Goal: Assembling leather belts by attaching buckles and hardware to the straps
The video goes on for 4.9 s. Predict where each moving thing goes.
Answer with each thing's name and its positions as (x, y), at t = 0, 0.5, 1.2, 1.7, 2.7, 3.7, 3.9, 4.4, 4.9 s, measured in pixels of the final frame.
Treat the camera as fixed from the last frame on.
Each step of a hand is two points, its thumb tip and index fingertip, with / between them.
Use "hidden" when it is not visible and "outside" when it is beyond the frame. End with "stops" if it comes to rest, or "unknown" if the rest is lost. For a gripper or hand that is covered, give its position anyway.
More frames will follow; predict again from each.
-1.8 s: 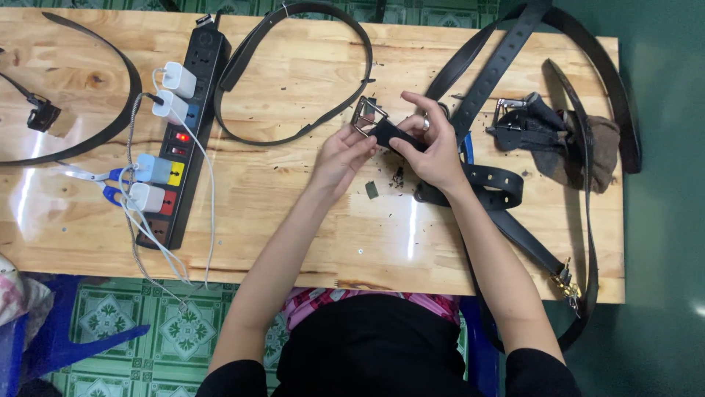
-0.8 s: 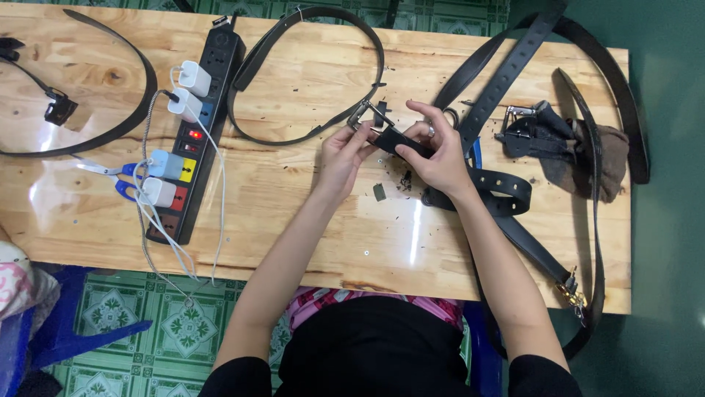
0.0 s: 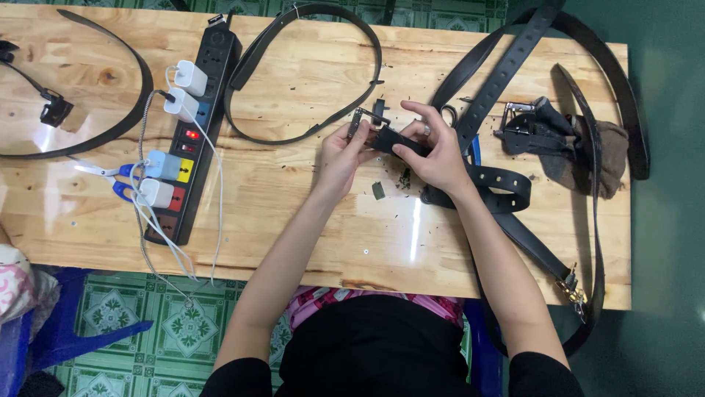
silver buckle with black leather tab: (367, 124) (369, 126) (326, 111) (324, 112) (311, 106) (365, 130) (366, 129) (350, 112) (347, 115)
black perforated leather belt strap: (495, 179) (500, 180) (414, 142) (403, 130) (411, 107) (480, 135) (484, 138) stops
small black leather keeper loop: (378, 108) (378, 108) (378, 108) (386, 111) (400, 99) stops
left hand: (367, 119)/(375, 123) (388, 140)/(356, 95) (350, 123)/(343, 99) (343, 123)/(346, 110) (335, 110)/(336, 95) (384, 146)/(373, 114) (381, 141)/(372, 111) (362, 124)/(346, 96) (358, 122)/(349, 101)
right hand: (395, 145)/(402, 100) (403, 147)/(405, 99) (405, 114)/(393, 87) (397, 116)/(391, 105) (361, 168)/(359, 164) (390, 144)/(389, 123) (395, 141)/(395, 116) (407, 156)/(404, 131) (414, 151)/(396, 134)

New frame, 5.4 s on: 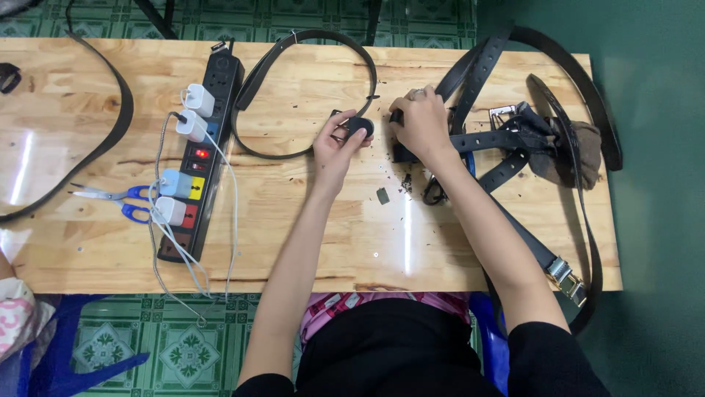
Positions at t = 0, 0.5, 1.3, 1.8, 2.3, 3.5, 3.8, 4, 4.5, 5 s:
silver buckle with black leather tab: (352, 126) (351, 127) (373, 137) (374, 134) (383, 135) (394, 138) (390, 153) stops
small black leather keeper loop: (397, 116) (391, 129) (396, 141) (400, 139) (400, 142) (395, 140) (388, 155) stops
left hand: (364, 131)/(354, 112) (365, 133)/(359, 109) (379, 138)/(378, 120) (384, 144)/(383, 122) (386, 149)/(386, 119) (405, 152)/(366, 98) (410, 163)/(405, 136) (406, 159)/(400, 137) (409, 161)/(403, 137) (409, 163)/(403, 143)
right hand: (394, 127)/(394, 113) (396, 138)/(388, 125) (395, 151)/(400, 135) (392, 153)/(403, 136) (392, 155)/(405, 135) (412, 142)/(420, 120) (398, 153)/(409, 127) (401, 150)/(412, 125) (406, 151)/(409, 128) (404, 158)/(405, 129)

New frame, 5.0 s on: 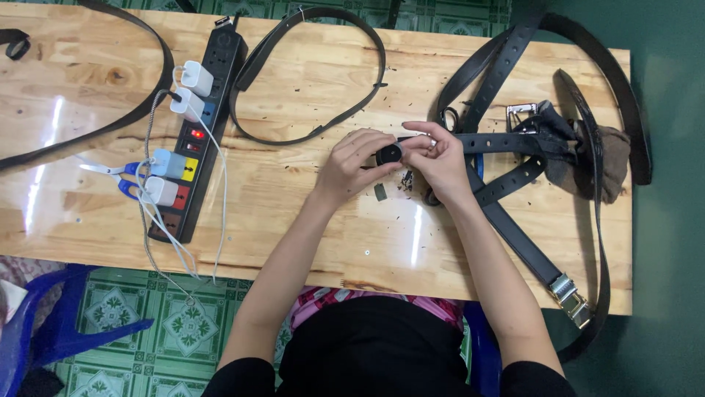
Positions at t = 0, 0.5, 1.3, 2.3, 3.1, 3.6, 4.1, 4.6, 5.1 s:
silver buckle with black leather tab: (387, 154) (389, 154) (388, 150) (373, 142) (371, 150) (371, 155) (369, 174) stops
black perforated leather belt strap: (489, 143) (489, 143) (489, 143) (487, 143) (482, 142) (478, 142) (484, 142) (479, 141) (471, 129)
small black leather keeper loop: (382, 157) (383, 158) (380, 155) (367, 144) (365, 152) (366, 157) hidden hidden hidden
left hand: (402, 163)/(396, 142) (402, 164)/(392, 148) (401, 157)/(397, 143) (385, 144)/(378, 135) (384, 167)/(373, 149) (388, 173)/(372, 151) (384, 167)/(375, 157) (381, 164)/(377, 156) (376, 165)/(375, 155)
right hand: (401, 155)/(405, 124) (402, 154)/(409, 124) (403, 148)/(411, 121) (416, 159)/(406, 141) (397, 159)/(391, 155) (395, 154)/(388, 156) (405, 152)/(397, 151) (403, 153)/(395, 155) (395, 161)/(394, 172)

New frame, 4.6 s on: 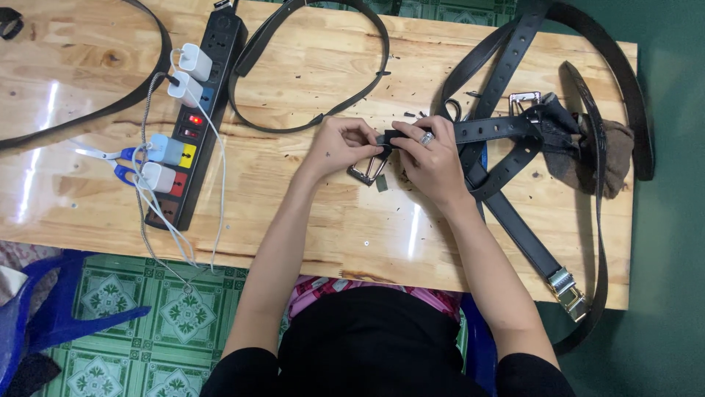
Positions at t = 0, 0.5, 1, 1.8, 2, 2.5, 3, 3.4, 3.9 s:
black perforated leather belt strap: (483, 130) (475, 118) (479, 121) (491, 144) (489, 144) (489, 145) (477, 139) (460, 144) (457, 147)
left hand: (382, 153)/(378, 144) (377, 154)/(376, 143) (373, 157)/(372, 145) (375, 168)/(376, 142) (372, 162)/(373, 139) (379, 152)/(382, 123) (377, 151)/(380, 122) (373, 150)/(375, 118) (371, 147)/(374, 115)
right hand: (405, 142)/(396, 144) (396, 149)/(395, 160) (394, 151)/(398, 161) (397, 149)/(390, 157) (399, 146)/(393, 144) (403, 139)/(388, 131) (398, 148)/(387, 132) (391, 146)/(382, 144) (383, 144)/(376, 146)

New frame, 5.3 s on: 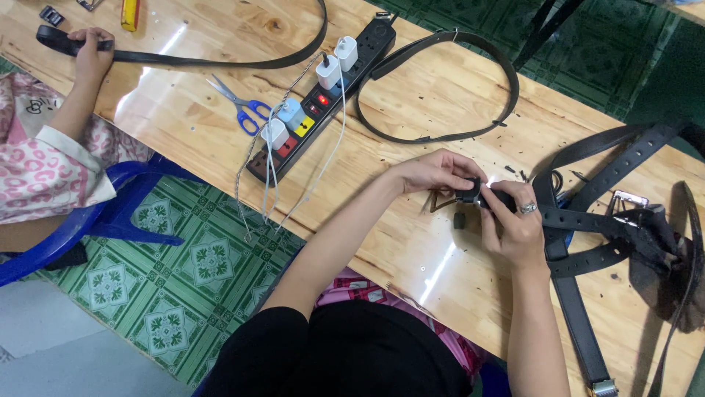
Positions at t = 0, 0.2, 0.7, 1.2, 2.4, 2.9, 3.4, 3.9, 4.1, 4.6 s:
black perforated leather belt strap: (567, 219) (570, 221) (599, 219) (598, 215) (592, 217) (589, 216) (591, 216) stops
right hand: (486, 204)/(483, 188) (486, 197)/(486, 186) (493, 191)/(499, 190) (496, 192)/(494, 197) (489, 195)/(496, 190) (488, 194)/(489, 198) (486, 194)/(489, 200) (491, 190)/(491, 198) stops

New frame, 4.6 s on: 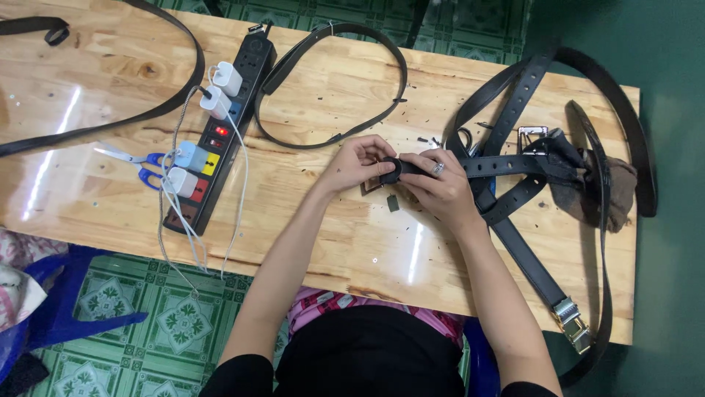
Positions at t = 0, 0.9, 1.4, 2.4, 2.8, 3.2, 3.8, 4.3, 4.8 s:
silver buckle with black leather tab: (378, 179) (384, 179) (381, 176) (384, 170) (396, 174) (392, 178) (396, 174) stops
black perforated leather belt strap: (492, 165) (502, 164) (503, 167) (509, 167) (502, 166) (498, 164) (497, 164) (494, 165) (500, 164)
left hand: (396, 167)/(395, 151) (397, 166)/(399, 155) (394, 162)/(394, 155) (389, 160)/(390, 153) (402, 174)/(402, 163) (398, 173)/(398, 161) (400, 180)/(398, 167) (404, 184)/(406, 166) (400, 164)/(402, 157)
right hand: (401, 171)/(403, 179) (409, 175)/(408, 178) (412, 172)/(411, 178) (418, 165)/(421, 162) (409, 173)/(411, 165) (407, 173)/(406, 172) (411, 169)/(410, 171) (411, 166)/(411, 169) (405, 196)/(412, 153)

